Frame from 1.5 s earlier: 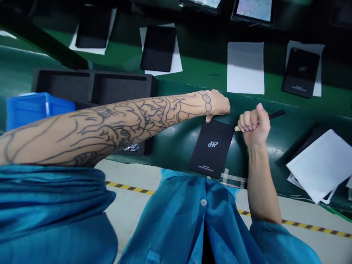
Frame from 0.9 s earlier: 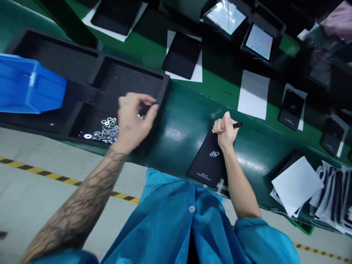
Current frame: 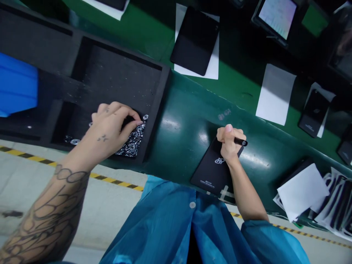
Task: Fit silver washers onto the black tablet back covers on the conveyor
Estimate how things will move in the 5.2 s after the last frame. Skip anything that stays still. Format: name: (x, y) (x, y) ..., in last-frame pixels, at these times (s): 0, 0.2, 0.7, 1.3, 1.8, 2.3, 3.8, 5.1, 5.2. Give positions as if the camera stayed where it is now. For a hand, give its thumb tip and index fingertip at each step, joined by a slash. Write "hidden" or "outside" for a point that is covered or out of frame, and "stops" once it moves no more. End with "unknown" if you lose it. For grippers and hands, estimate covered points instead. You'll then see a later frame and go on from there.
black pressing tool with cream tip: (234, 139) (234, 139) (235, 139) (246, 207) (287, 161) (272, 94) (237, 141) (269, 141) (271, 142)
black tablet back cover: (216, 166) (216, 166) (216, 166) (219, 166) (268, 130) (338, 127) stops
black tablet back cover: (195, 41) (195, 41) (195, 41) (195, 41) (195, 41) (195, 41) (227, 160) (222, 154) (222, 154)
silver washer: hidden hidden hidden (222, 137) (285, 90) hidden hidden hidden hidden
silver washer: hidden hidden (132, 129) (171, 151) (203, 169) (200, 170) (203, 155) (226, 130) (224, 130)
left hand: (139, 120)/(138, 121) (138, 124)/(139, 120) (129, 127)/(129, 127) (209, 178)/(204, 183) (198, 165)/(197, 167) (196, 168)/(199, 169) (199, 148)/(195, 143) (214, 126)/(218, 118) (215, 126)/(219, 117)
right hand: (227, 126)/(228, 144) (227, 126)/(227, 144) (229, 126)/(225, 143) (246, 189)/(240, 174) (288, 146)/(283, 132) (266, 91)/(265, 92) (229, 144)/(225, 139) (282, 123)/(271, 127) (290, 124)/(274, 132)

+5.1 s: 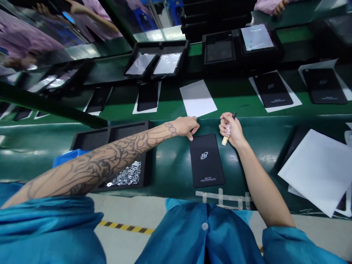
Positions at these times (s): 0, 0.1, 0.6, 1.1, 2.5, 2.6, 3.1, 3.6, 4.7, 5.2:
black pressing tool with cream tip: (229, 130) (229, 130) (187, 129) (183, 130) (184, 129) (187, 131) (238, 183) (240, 121) (188, 86) (199, 166)
black tablet back cover: (207, 160) (207, 160) (207, 160) (207, 160) (207, 160) (207, 160) (206, 158) (219, 104) (238, 92) (238, 92)
black tablet back cover: (148, 96) (148, 96) (148, 96) (148, 96) (148, 96) (148, 96) (148, 96) (148, 96) (173, 92) (201, 152)
silver washer: (192, 139) (191, 139) hidden hidden hidden (178, 140) (189, 138) (204, 78) hidden hidden
silver washer: hidden hidden hidden hidden (129, 150) (123, 154) (145, 163) (167, 174) (160, 177) (167, 165)
left hand: (192, 140)/(191, 133) (193, 140)/(192, 132) (181, 131)/(181, 128) (131, 155)/(135, 152) (138, 153)/(139, 153) (133, 153)/(134, 153) (199, 171)/(202, 173) (171, 170)/(175, 170) (165, 174)/(171, 175) (173, 164)/(178, 163)
right hand: (224, 113)/(225, 119) (228, 110)/(228, 122) (175, 120)/(190, 133) (169, 123)/(189, 134) (173, 120)/(190, 133) (184, 111)/(199, 128) (228, 159)/(228, 152) (222, 105)/(229, 105) (182, 87)/(186, 86) (199, 165)/(196, 164)

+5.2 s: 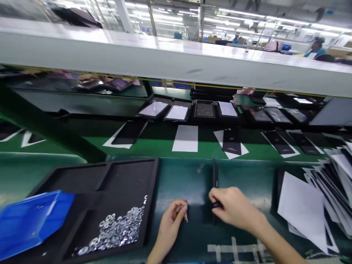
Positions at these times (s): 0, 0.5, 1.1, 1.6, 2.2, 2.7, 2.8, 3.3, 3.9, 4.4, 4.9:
black pressing tool with cream tip: (218, 205) (229, 181) (235, 176) (234, 177) (199, 166) (195, 164) (196, 167) (198, 168) (200, 164) (241, 221) (232, 151)
black tablet back cover: (215, 191) (208, 199) (208, 199) (208, 199) (208, 199) (208, 199) (208, 199) (208, 199) (208, 199) (206, 198) (214, 138)
silver washer: (186, 205) (194, 189) (200, 174) (198, 175) (195, 176) hidden hidden hidden hidden (194, 174) (201, 129)
silver washer: hidden hidden hidden hidden hidden hidden hidden hidden (147, 196) (205, 210) (187, 214)
right hand: (218, 204)/(215, 203) (224, 169)/(223, 173) (235, 161)/(235, 168) (234, 162)/(237, 173) (191, 158)/(200, 170) (186, 159)/(198, 171) (186, 160)/(198, 172) (188, 162)/(198, 175) (195, 152)/(202, 165) (224, 206)/(224, 199) (220, 145)/(223, 142)

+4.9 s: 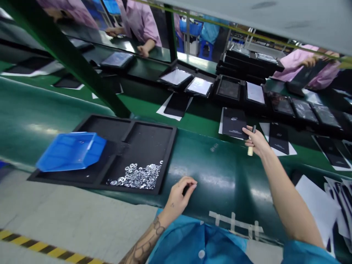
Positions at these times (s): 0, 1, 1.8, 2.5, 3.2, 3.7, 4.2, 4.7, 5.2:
black pressing tool with cream tip: (252, 141) (202, 107) (225, 162) (249, 162) (248, 160) (228, 152) (224, 146) (214, 143) (213, 146)
black tablet back cover: (234, 123) (262, 134) stops
black tablet back cover: (177, 104) (188, 108) (216, 176) stops
silver washer: (196, 183) (199, 185) (198, 169) (208, 150) (207, 150) (210, 151) stops
silver washer: hidden hidden hidden hidden hidden hidden hidden (146, 163) (208, 182)
left hand: (194, 185)/(196, 185) (195, 188)/(200, 188) (199, 169)/(198, 169) (211, 152)/(206, 151) (207, 152)/(212, 145) (207, 152)/(206, 148) (144, 175)/(144, 173) (144, 164)/(146, 165) (205, 181)/(208, 183)
right hand: (241, 131)/(244, 129) (197, 109)/(199, 105) (218, 164)/(215, 164) (251, 148)/(248, 150) (251, 148)/(250, 156) (227, 139)/(230, 154) (220, 137)/(223, 154) (209, 135)/(214, 151) (206, 137)/(213, 151)

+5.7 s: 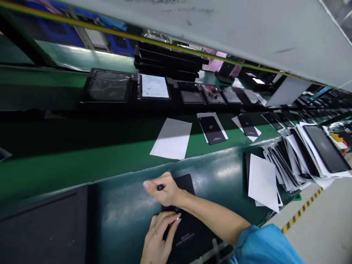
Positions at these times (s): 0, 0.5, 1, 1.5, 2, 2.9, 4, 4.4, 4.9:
black pressing tool with cream tip: (161, 188) (199, 179) (210, 222) (218, 154) (264, 174) (219, 151) (190, 223) (194, 151) (222, 146)
black tablet back cover: (180, 214) (180, 214) (179, 214) (192, 149) (192, 149) (192, 149) (192, 149) (201, 142) (216, 135)
black tablet back cover: hidden hidden hidden hidden (261, 182) (261, 182) (196, 215) stops
white protective sheet: (263, 182) (263, 182) (263, 182) (263, 182) (263, 169) (159, 132) stops
silver washer: (180, 216) (169, 214) (178, 232) (171, 221) (179, 220) (180, 220) (170, 201) (178, 190) (177, 191)
left hand: (175, 219)/(180, 217) (167, 216)/(171, 214) (175, 230)/(179, 228) (168, 225)/(168, 218) (176, 223)/(178, 218) (179, 223)/(182, 219) (170, 199)/(169, 198) (179, 188)/(175, 189) (172, 178)/(172, 175)
right hand: (138, 192)/(162, 192) (191, 168)/(191, 183) (193, 214)/(191, 204) (215, 155)/(214, 152) (258, 176)/(259, 174) (213, 153)/(214, 149) (185, 226)/(181, 223) (192, 158)/(192, 147) (213, 147)/(213, 145)

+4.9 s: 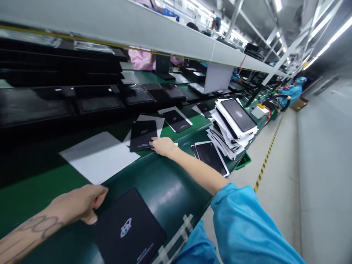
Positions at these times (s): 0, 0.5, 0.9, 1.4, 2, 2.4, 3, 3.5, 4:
black pressing tool with cream tip: (164, 144) (123, 167) (81, 205) (73, 216) (75, 224) (150, 186) (154, 178) (149, 136) (221, 158)
black tablet back cover: (129, 231) (129, 231) (129, 231) (129, 231) (129, 231) (129, 231) (112, 180) (127, 136) (124, 138)
silver washer: (86, 223) (82, 226) (79, 228) (79, 228) (79, 228) (79, 228) (73, 160) hidden hidden
left hand: (94, 208)/(94, 204) (98, 214)/(87, 206) outside unknown
right hand: (152, 149)/(153, 146) (102, 170)/(121, 174) (54, 196)/(101, 198) (30, 229)/(87, 221) (29, 242)/(85, 229) (137, 173)/(139, 177) (128, 180)/(133, 168) (132, 138)/(136, 138) (212, 156)/(214, 152)

